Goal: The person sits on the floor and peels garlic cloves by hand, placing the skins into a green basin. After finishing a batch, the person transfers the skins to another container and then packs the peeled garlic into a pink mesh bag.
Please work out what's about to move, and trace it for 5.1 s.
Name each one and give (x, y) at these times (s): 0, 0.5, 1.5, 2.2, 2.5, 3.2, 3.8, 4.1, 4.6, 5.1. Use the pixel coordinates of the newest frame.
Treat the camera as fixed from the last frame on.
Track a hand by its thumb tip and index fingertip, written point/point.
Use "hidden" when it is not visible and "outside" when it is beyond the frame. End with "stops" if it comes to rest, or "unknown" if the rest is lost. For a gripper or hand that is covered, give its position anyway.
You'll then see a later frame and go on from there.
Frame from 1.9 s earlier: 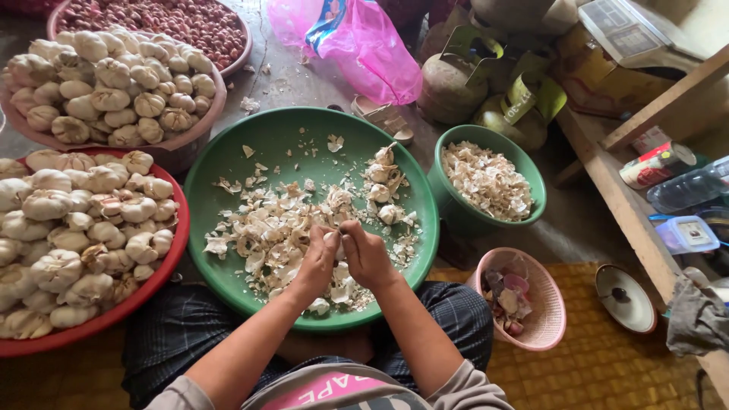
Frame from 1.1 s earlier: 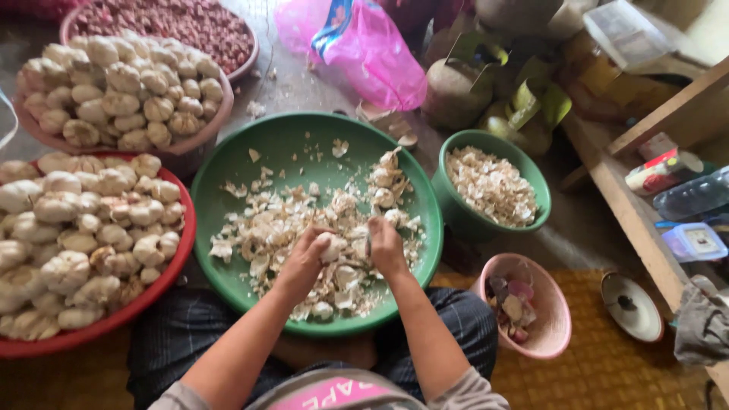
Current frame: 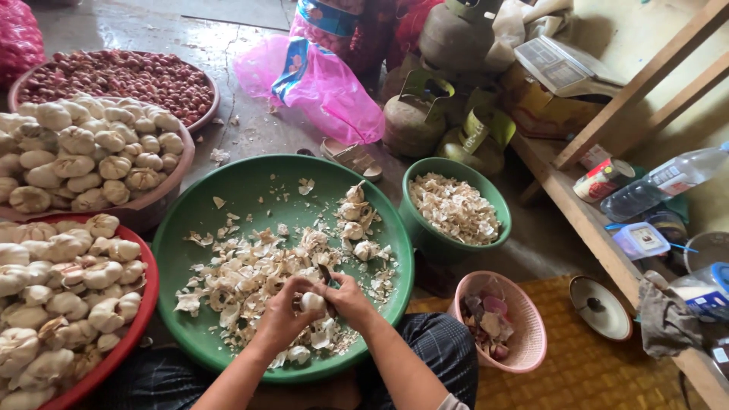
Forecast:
small knife with dark teal handle: (327, 277) (341, 275) (338, 293) (359, 276) (396, 258) (334, 294) (326, 300) (322, 302) (316, 306) (322, 289)
garlic bulb: (312, 301) (309, 289) (312, 291) outside hidden hidden hidden hidden hidden hidden
garlic bulb: (366, 249) (366, 249) (366, 249) (366, 249) (366, 249) (307, 293) (302, 290) (306, 299) stops
left hand: (319, 311)/(309, 286) (294, 288)/(302, 282) (304, 286)/(303, 286) (17, 285)/outside unknown
right hand: (316, 282)/(315, 284) (327, 285)/(329, 282) (325, 295)/(327, 291) (352, 279)/(354, 272) (387, 263)/(390, 246) (320, 296)/(319, 285) (319, 293)/(315, 276) (319, 293)/(313, 288) (321, 291)/(318, 295) (310, 298)/(310, 289)

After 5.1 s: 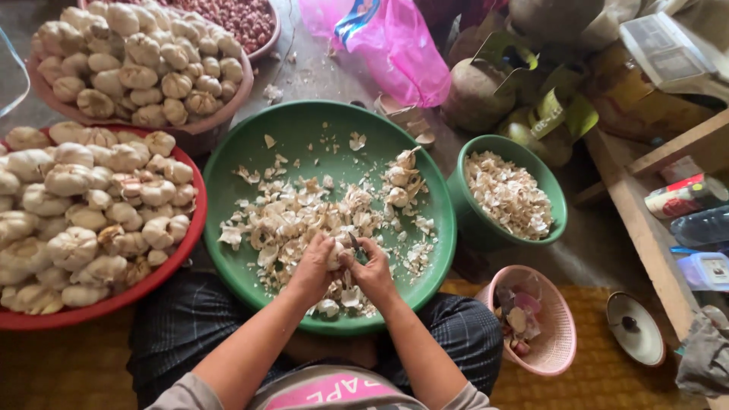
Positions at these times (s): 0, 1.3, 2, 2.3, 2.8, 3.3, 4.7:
small knife with dark teal handle: (357, 247) (364, 252) (367, 241) (373, 240) hidden hidden (374, 255)
garlic bulb: (337, 253) (345, 248) (342, 253) (330, 246) (336, 249) (340, 249) (134, 78)
left hand: (330, 239)/(336, 240) (351, 271)/(339, 245) (353, 270)/(343, 231) (338, 254)/(335, 238) (336, 256)/(337, 237) (340, 260)/(330, 228) (165, 82)/(122, 59)
right hand: (343, 254)/(344, 245) (347, 255)/(347, 254) (357, 245)/(355, 241) (364, 245)/(362, 232) (361, 253)/(354, 237) (361, 249)/(355, 236) (366, 263)/(379, 232)

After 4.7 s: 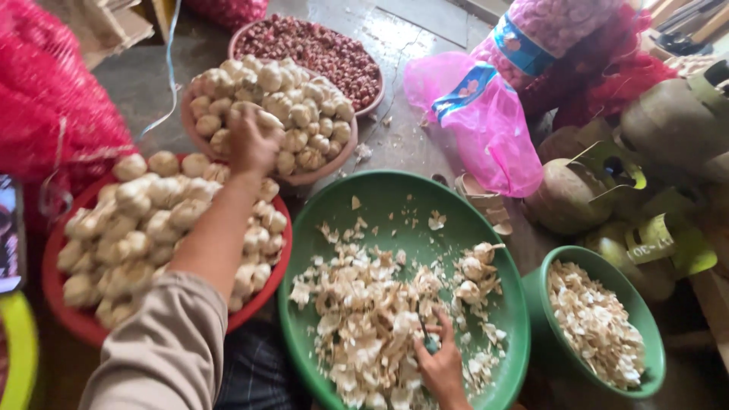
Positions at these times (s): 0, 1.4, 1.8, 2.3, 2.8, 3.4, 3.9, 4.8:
small knife with dark teal handle: (427, 334) (441, 316) (448, 328) (435, 327) (424, 325) (402, 332) (413, 324) (413, 321)
garlic bulb: (468, 292) (408, 316) (393, 312) (396, 322) (406, 345) (384, 329) (384, 332) (394, 317)
left hand: (286, 126)/(259, 101) (404, 316)/(400, 305) (386, 299)/(394, 299) (391, 307)/(386, 309) (408, 340)/(406, 330) (381, 310)/(381, 314) (373, 306)/(380, 315) (390, 323)/(387, 313)
right hand: (418, 340)/(438, 310) (418, 320)/(421, 315) (425, 323)/(438, 297) (409, 325)/(408, 316) (433, 308)/(429, 302) (387, 331)/(394, 316) (398, 322)/(402, 313) (397, 331)/(407, 310)

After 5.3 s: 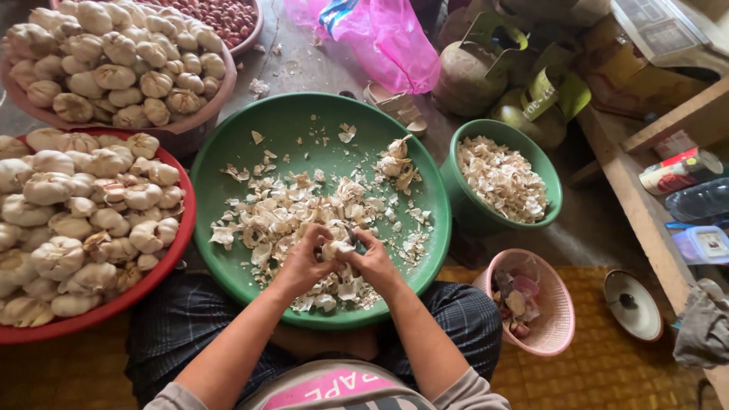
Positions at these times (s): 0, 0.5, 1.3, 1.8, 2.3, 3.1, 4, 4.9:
small knife with dark teal handle: (358, 244) (363, 263) (360, 242) (361, 233) (368, 238) (382, 232) (391, 207) hidden
garlic bulb: (334, 248) (333, 245) (334, 239) (338, 253) (339, 248) (69, 215) (55, 218) (55, 218)
garlic bulb: (390, 165) (390, 165) (390, 165) (390, 165) (390, 165) (390, 165) (367, 199) (324, 245)
left hand: (343, 264)/(330, 239) (338, 256)/(330, 237) (323, 243)/(332, 242) (345, 264)/(342, 245) (336, 257)/(338, 238) (103, 227)/(71, 202) (312, 229)/(306, 210) (312, 234)/(319, 243)
right hand: (340, 252)/(342, 239) (356, 241)/(345, 230) (343, 246)/(345, 231) (348, 238)/(345, 237) (356, 239)/(354, 237) (372, 234)/(373, 234) (381, 203)/(384, 198) (343, 240)/(336, 224)

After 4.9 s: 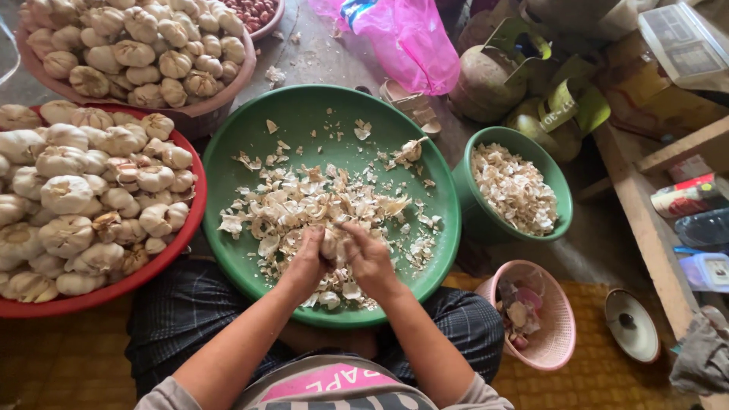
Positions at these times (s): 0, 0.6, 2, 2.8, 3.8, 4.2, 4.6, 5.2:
small knife with dark teal handle: hidden hidden (363, 232) (355, 236) (361, 232) (365, 242) (360, 261) (358, 266)
garlic bulb: (333, 241) (344, 258) (334, 244) (328, 256) (338, 248) (329, 243) (327, 242) (336, 243)
left hand: (318, 228)/(325, 238) (344, 246)/(343, 250) (324, 237)/(325, 236) (316, 240)/(322, 240) (342, 263)/(334, 239) (325, 243)/(324, 229) (335, 256)/(324, 233) (329, 247)/(327, 232)
right hand: (351, 237)/(345, 221) (352, 231)/(345, 233) (346, 240)/(345, 233) (339, 240)/(341, 242) (343, 238)/(343, 239) (350, 243)/(351, 232) (357, 243)/(351, 227) (356, 247)/(348, 232)

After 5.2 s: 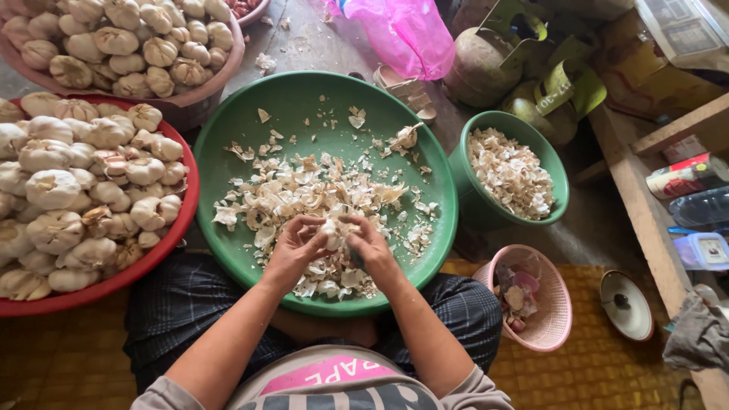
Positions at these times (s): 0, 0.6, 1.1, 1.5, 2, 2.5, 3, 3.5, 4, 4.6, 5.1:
small knife with dark teal handle: (355, 255) (352, 249) (359, 235) (355, 236) (370, 225) (426, 191) (401, 183) (343, 208) hidden hidden (339, 241)
garlic bulb: (333, 232) (331, 236) (337, 232) (331, 229) (154, 30) hidden hidden hidden hidden hidden hidden
garlic bulb with long stem: (407, 137) (407, 137) (407, 137) (407, 137) (407, 137) (407, 137) (375, 170) (333, 207) (337, 231) (330, 228) (326, 233)
left hand: (326, 237)/(323, 222) (331, 249)/(324, 224) (332, 246)/(326, 225) (331, 224)/(322, 221) (203, 64)/(169, 26) (191, 29)/outside (344, 191)/(343, 165) (315, 202)/(328, 221) (325, 217)/(331, 235) (333, 230)/(327, 223) (327, 233)/(319, 223)
right hand: (352, 236)/(344, 222) (349, 234)/(340, 222) (350, 235)/(348, 217) (335, 240)/(341, 226) (353, 229)/(355, 211) (415, 190)/(420, 178) (391, 179)/(389, 172) (347, 219)/(346, 197) (345, 226)/(343, 217) (346, 223)/(343, 222) (340, 222)/(336, 224)

